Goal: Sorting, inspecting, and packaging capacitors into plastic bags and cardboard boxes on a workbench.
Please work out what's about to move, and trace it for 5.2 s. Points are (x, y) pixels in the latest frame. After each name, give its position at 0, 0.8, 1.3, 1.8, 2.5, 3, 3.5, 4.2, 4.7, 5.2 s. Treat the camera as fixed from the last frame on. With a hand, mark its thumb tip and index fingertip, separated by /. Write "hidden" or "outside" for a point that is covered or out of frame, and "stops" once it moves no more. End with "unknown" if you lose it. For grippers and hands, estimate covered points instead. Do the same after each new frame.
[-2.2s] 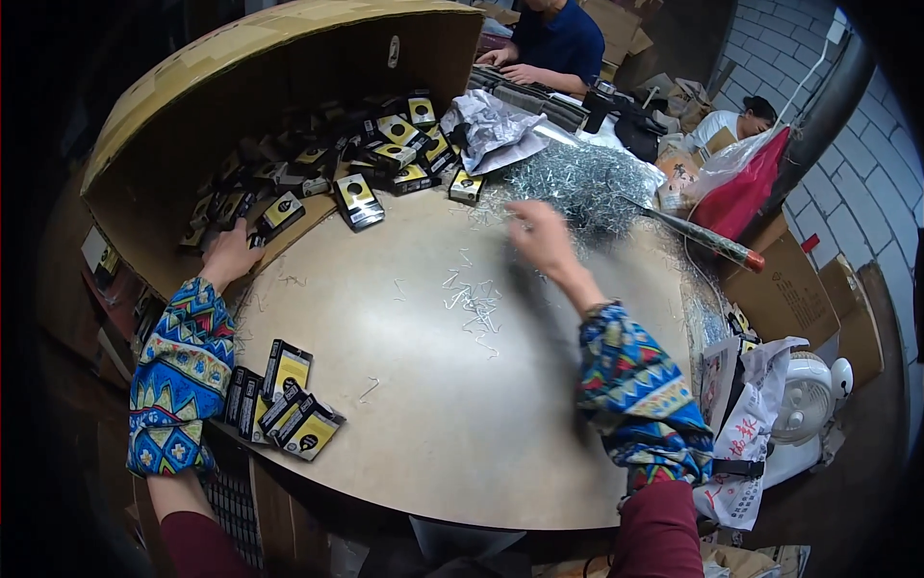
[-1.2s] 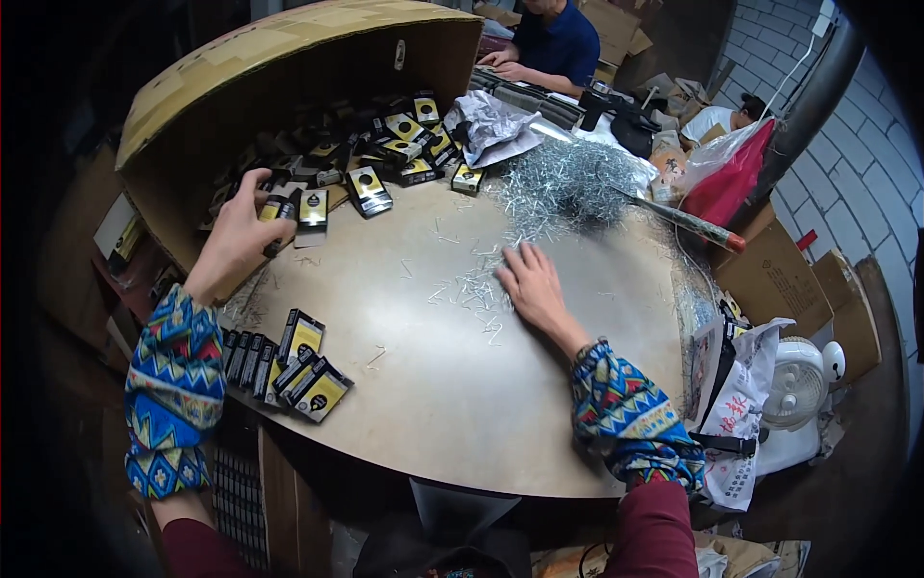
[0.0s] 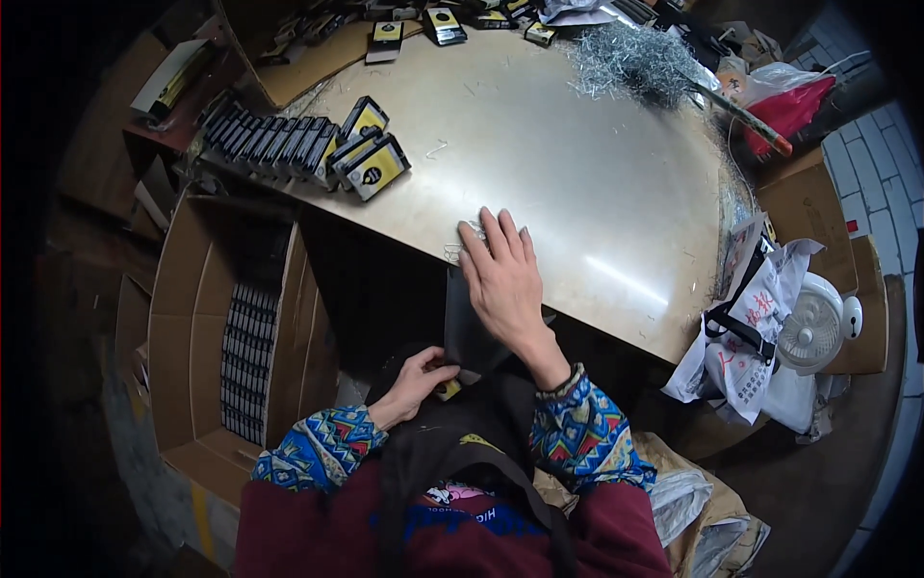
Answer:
small black and yellow box: (449, 383) (455, 366) (453, 367) (436, 363) (487, 318) (487, 290) (483, 305) (482, 312) (485, 303) (484, 302)
handful of loose metal pins: (471, 238) (454, 357) (453, 358) (436, 359) (502, 308) (501, 278) (499, 287) (495, 299) (499, 294) (498, 291)
left hand: (454, 370)/(455, 360) (471, 386)/(449, 347) (463, 381)/(447, 350) (463, 372)/(441, 324) (503, 366)/(474, 271) (492, 324)/(472, 267) (490, 323)/(476, 270) (489, 336)/(472, 280) (486, 329)/(468, 263) (490, 326)/(472, 273)
right hand: (465, 256)/(465, 225) (478, 375)/(464, 346) (470, 391)/(457, 362) (493, 352)/(484, 335) (520, 301)/(519, 295) (520, 288)/(518, 276) (498, 288)/(507, 273) (508, 288)/(505, 277) (526, 285)/(514, 275) (508, 293)/(511, 274)

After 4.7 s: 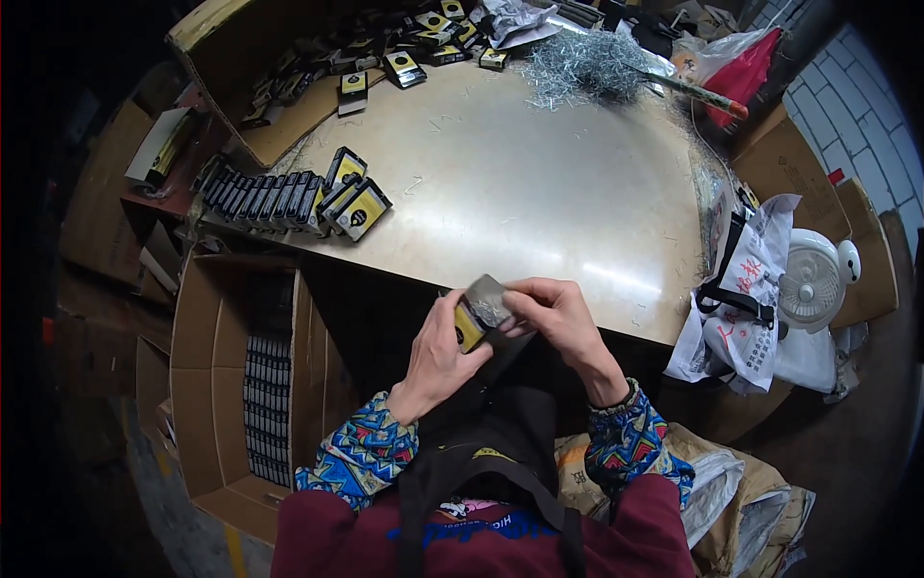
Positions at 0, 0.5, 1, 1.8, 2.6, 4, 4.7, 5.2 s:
small black and yellow box: (475, 318) (475, 318) (465, 313) (476, 323) (491, 312) (508, 254) (398, 207) (413, 203)
left hand: (484, 344)/(456, 285) (487, 341)/(461, 294) (495, 335)/(462, 297) (491, 336)/(468, 297) (495, 345)/(470, 280) (487, 287)/(465, 250) (399, 214)/(324, 194) (222, 196)/(218, 209)
right hand: (511, 296)/(500, 289) (496, 306)/(495, 288) (518, 295)/(514, 300) (486, 328)/(488, 304) (514, 301)/(509, 286) (527, 261)/(529, 234) (360, 144)/(351, 172) (434, 143)/(438, 158)

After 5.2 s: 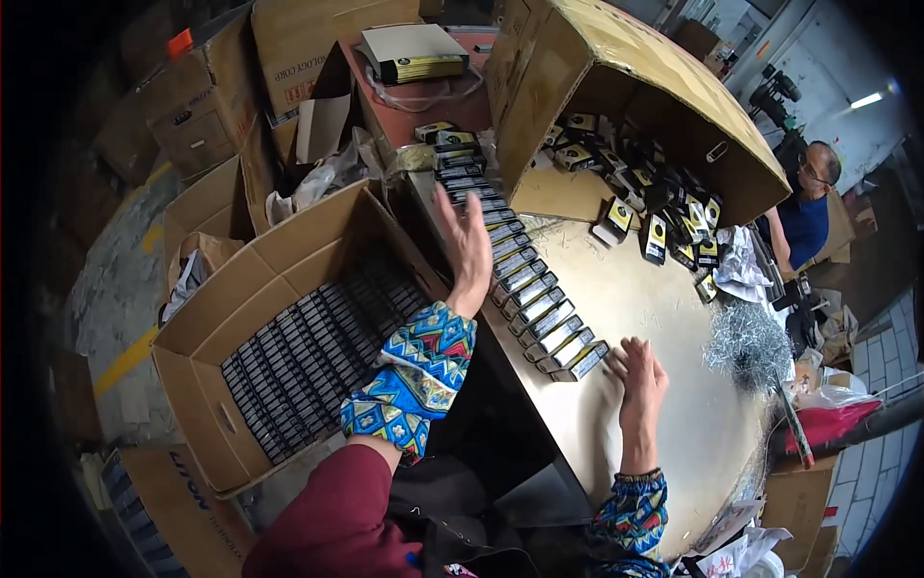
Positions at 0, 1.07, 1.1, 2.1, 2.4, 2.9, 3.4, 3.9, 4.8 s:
row of filled black and yellow boxes: (513, 267) (535, 277) (540, 276) (368, 320) (379, 320) (388, 302) (388, 302) hidden hidden
left hand: (468, 193)/(439, 184) (512, 208)/(468, 173) (514, 199)/(468, 170) (336, 282)/(315, 282) (377, 290)/(360, 264) (406, 376)/(418, 357) (391, 340)/(403, 323) (476, 488)/(469, 490) (693, 332)/(694, 317)
right hand: (648, 344)/(629, 342) (578, 338)/(578, 351) (584, 339)/(586, 347) (415, 329)/(430, 346) (416, 329)/(413, 340) (330, 317)/(354, 289) (451, 532)/(444, 521) (567, 521)/(569, 517) (764, 415)/(763, 423)

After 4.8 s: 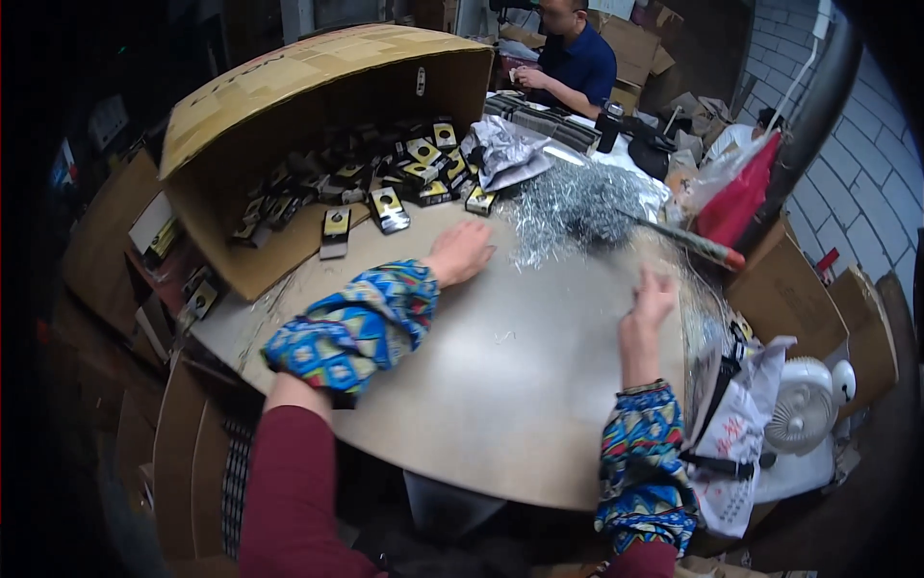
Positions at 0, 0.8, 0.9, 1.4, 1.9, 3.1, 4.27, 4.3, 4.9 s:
hand rake with orange-tipped handle: (689, 240) (727, 277) (730, 277) (724, 267) (731, 294) (704, 258) (699, 280) (698, 281) hidden
crumpled white paper: (507, 150) (507, 150) (507, 150) (513, 170) (480, 202) (465, 228) (450, 271) (452, 272) (443, 325)
tangled clump of metal pins: (577, 207) (577, 207) (577, 207) (577, 207) (569, 253) (547, 296) (548, 314) stops
heap of empty black and yellow boxes: (368, 173) (361, 173) (353, 171) (323, 193) stops
left hand: (493, 253)/(487, 238) (460, 174)/(453, 156) (443, 175)/(437, 158) (491, 160)/(472, 163) (489, 200)/(490, 192) (438, 275)/(475, 244) (448, 317)/(475, 286) (448, 320)/(474, 287) (418, 361)/(448, 297)
right hand: (645, 260)/(652, 268) (726, 260)/(723, 265) (728, 261)/(724, 266) (711, 252)/(711, 247) (722, 285)/(727, 277) (694, 227)/(693, 224) (680, 240)/(679, 239) (683, 242)/(681, 240) unknown

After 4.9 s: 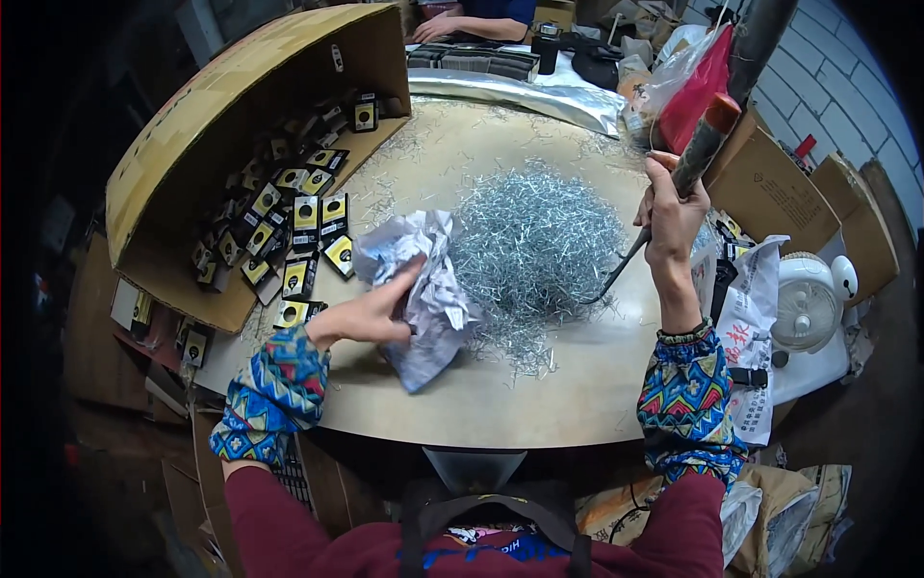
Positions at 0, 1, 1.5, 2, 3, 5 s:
hand rake with orange-tipped handle: hidden (690, 194) (748, 123) (698, 41) (706, 150) (629, 149)
crumpled white paper: (422, 292) (500, 17) outside (343, 26) (386, 29) (414, 114)
tangled clump of metal pins: (534, 249) (563, 119) (536, 78) (481, 60) (557, 62) (538, 118)
left hand: (409, 332)/(422, 260) (422, 39)/(420, 16) (444, 18)/(425, 6) outside outside (462, 160)/(436, 134)

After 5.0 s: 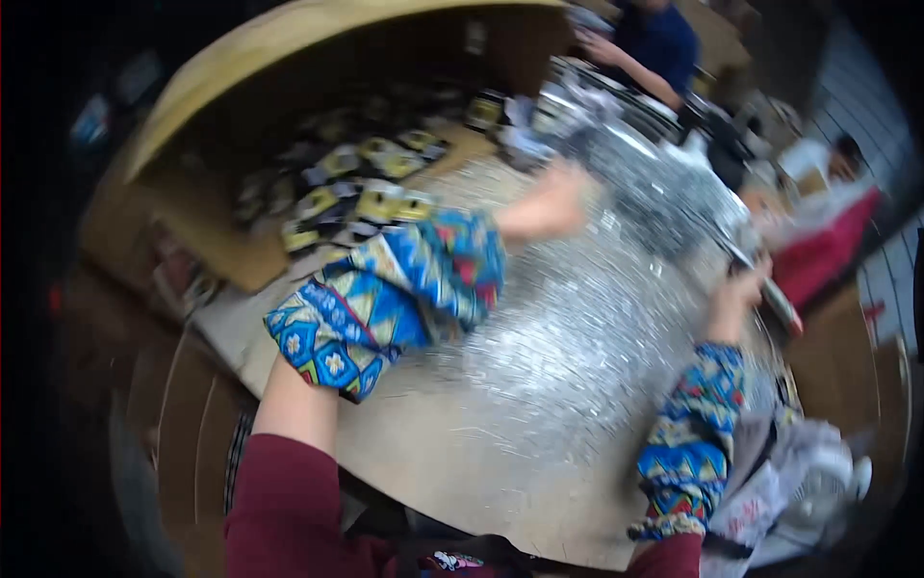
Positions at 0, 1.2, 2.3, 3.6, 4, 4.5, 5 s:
hand rake with orange-tipped handle: (754, 277) (761, 316) stops
large yellowish cardboard carton: (332, 108) (366, 67) (345, 99) (345, 99) (345, 99) hidden hidden
small black and yellow box: hidden hidden (281, 253) (393, 519) (429, 550) (426, 546) (414, 554)
handful of loose metal pins: hidden hidden hidden (547, 443) (482, 490) (429, 550) hidden
left hand: (597, 217)/(579, 171) (302, 269)/(276, 243) (285, 243)/(274, 232) (392, 508)/(403, 497) (429, 536)/(435, 529) (431, 554)/(431, 525) (418, 562)/(401, 536)
right hand: (766, 255)/(758, 250) (278, 207)/(294, 215) (432, 439)/(428, 412) (533, 433)/(556, 399) (453, 506)/(473, 480) (462, 555)/(447, 541) (414, 564)/(415, 553)

